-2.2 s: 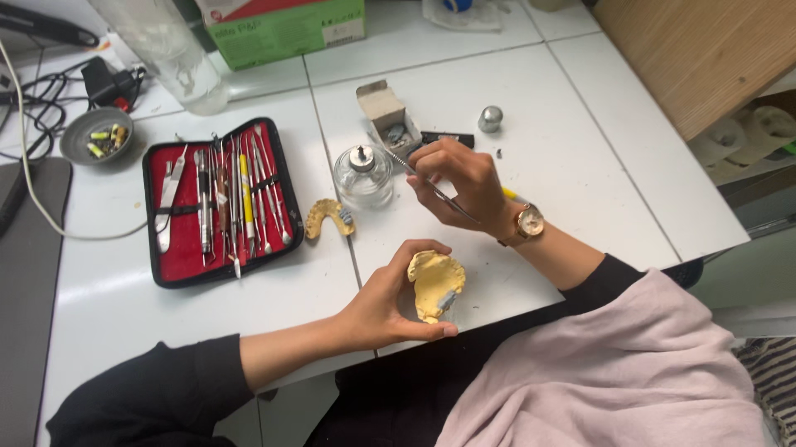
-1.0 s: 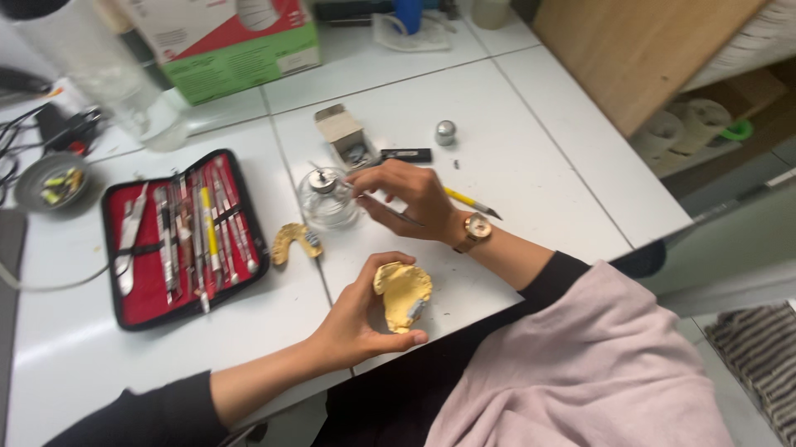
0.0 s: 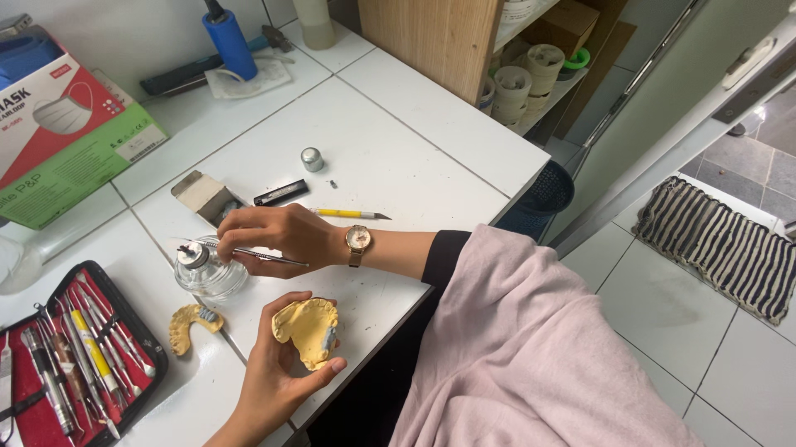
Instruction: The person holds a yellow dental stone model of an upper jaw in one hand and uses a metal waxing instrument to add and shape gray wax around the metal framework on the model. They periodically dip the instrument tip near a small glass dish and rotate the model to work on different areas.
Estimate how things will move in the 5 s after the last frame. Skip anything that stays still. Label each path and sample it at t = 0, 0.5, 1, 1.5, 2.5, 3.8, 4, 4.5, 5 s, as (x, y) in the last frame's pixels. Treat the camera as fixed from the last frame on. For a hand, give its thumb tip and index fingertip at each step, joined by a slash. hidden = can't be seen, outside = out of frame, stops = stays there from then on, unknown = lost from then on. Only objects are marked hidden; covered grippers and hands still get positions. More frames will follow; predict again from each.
yellow upper jaw dental model: (307, 330) (323, 327) (341, 322) stops
metal waxing instrument: (246, 252) (260, 249) (272, 248) (275, 248) (267, 248) (305, 183) (370, 185) (420, 226) (415, 193)
left hand: (342, 362)/(308, 298) (357, 359)/(323, 293) (376, 359)/(338, 289) (376, 360)/(338, 289) (375, 360)/(338, 290) (374, 360)/(339, 291) (378, 357)/(341, 289) stops
right hand: (240, 262)/(230, 258) (256, 250)/(243, 248) (273, 253)/(263, 251) (275, 252)/(268, 248) (269, 254)/(262, 251) (292, 182)/(304, 170) (362, 184)/(379, 167) (415, 236)/(407, 233) (405, 206)/(403, 201)

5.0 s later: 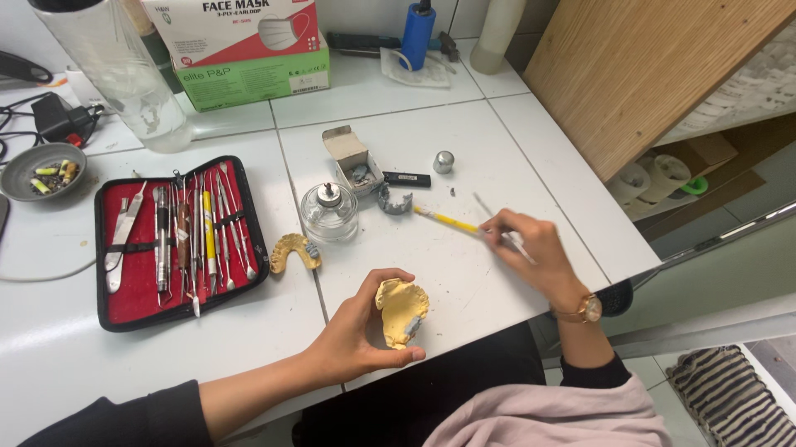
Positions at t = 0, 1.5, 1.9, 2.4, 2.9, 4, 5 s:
yellow upper jaw dental model: (402, 310) (391, 312) (377, 290) stops
metal waxing instrument: (504, 230) (512, 252) (466, 292) (468, 289) (461, 291) (464, 290) (464, 307)
yellow-handled carving tool: (456, 223) (474, 212) (487, 198) stops
left hand: (422, 357)/(409, 280) (408, 361)/(400, 283) (395, 334)/(384, 262) stops
right hand: (488, 237)/(490, 231) (485, 257)/(494, 245) (461, 295)/(471, 290) (465, 288)/(478, 291) (457, 288)/(468, 295) (461, 289)/(473, 300) (469, 312)/(470, 302)

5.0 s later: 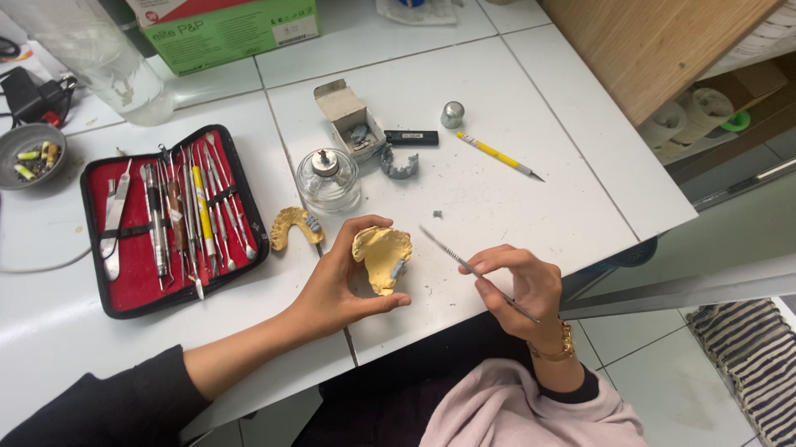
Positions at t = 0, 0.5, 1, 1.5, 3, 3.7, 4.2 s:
yellow upper jaw dental model: (382, 258) (386, 264) (394, 273) stops
metal waxing instrument: (478, 273) (471, 279) (489, 283) (488, 290) stops
left hand: (405, 302)/(389, 225) (409, 313)/(386, 233) (415, 322)/(396, 244) stops
right hand: (482, 277)/(484, 268) (465, 281)/(472, 275) (478, 276)/(503, 272) (472, 280)/(493, 279) stops

